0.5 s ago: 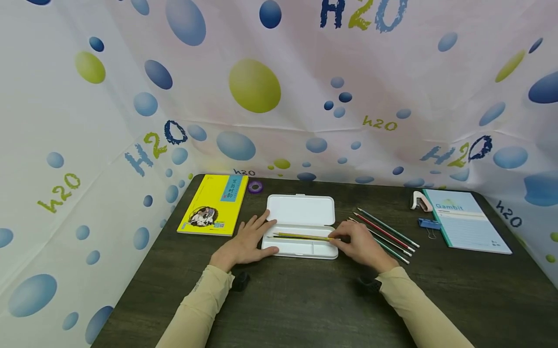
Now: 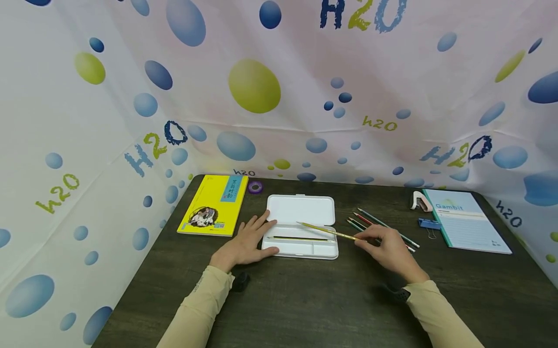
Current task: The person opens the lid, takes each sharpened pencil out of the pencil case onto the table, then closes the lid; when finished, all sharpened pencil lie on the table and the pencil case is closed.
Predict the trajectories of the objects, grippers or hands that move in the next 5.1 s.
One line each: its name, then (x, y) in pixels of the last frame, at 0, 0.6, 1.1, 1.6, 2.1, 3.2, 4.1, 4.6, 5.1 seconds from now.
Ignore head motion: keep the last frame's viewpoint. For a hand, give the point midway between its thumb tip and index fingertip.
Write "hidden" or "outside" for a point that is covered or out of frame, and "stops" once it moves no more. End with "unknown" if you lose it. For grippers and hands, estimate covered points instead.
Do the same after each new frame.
yellow pencil: (330, 231) (367, 236) (371, 242) (371, 243) (372, 244) (375, 247) stops
yellow pencil: (299, 238) (299, 238) (299, 238) (299, 238) (299, 238) (299, 238) (305, 240) (308, 240) (316, 239)
right hand: (355, 242) (395, 252) (397, 261) (396, 264) (395, 264) (325, 241) (323, 244) (327, 243) (337, 242)

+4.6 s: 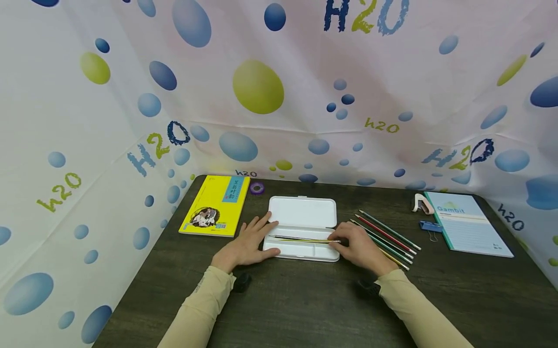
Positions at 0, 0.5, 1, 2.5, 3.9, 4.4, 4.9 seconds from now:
yellow pencil: (310, 241) (318, 240) (348, 237) (370, 248) hidden (375, 250) (375, 250)
right hand: (328, 244) (338, 244) (371, 247) (395, 271) (337, 242) (320, 244) (322, 246)

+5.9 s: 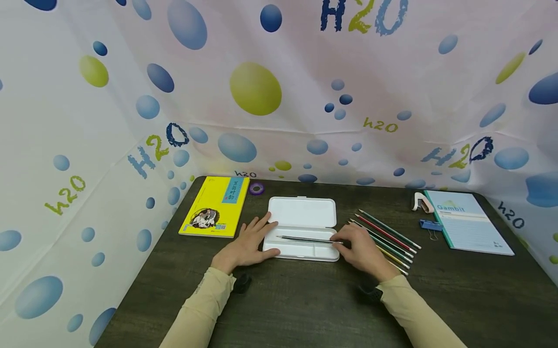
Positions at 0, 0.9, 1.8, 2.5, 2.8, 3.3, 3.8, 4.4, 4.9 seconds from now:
black and white pencil: (310, 240) (363, 238) (366, 253) stops
right hand: (331, 244) (389, 252) (393, 276) (393, 277) (388, 271) (357, 253) (323, 243) stops

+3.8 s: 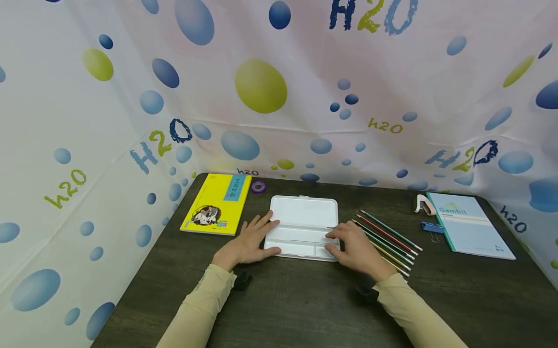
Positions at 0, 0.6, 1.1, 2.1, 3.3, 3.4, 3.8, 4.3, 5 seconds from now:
pale green pencil: (303, 241) (303, 240) (306, 241) (315, 241) (375, 262) (374, 264) (372, 266) stops
right hand: (325, 243) (324, 246) (326, 247) (333, 243) (398, 279) (396, 283) (393, 286) (391, 282) (350, 225)

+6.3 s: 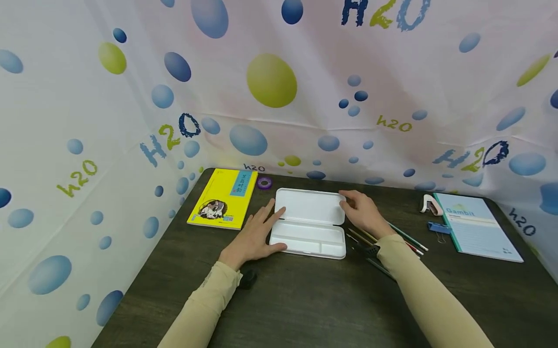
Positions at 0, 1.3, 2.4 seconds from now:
white plastic pencil case: (309, 223) (311, 237) (311, 238)
right hand: (340, 197) (338, 237) (336, 243)

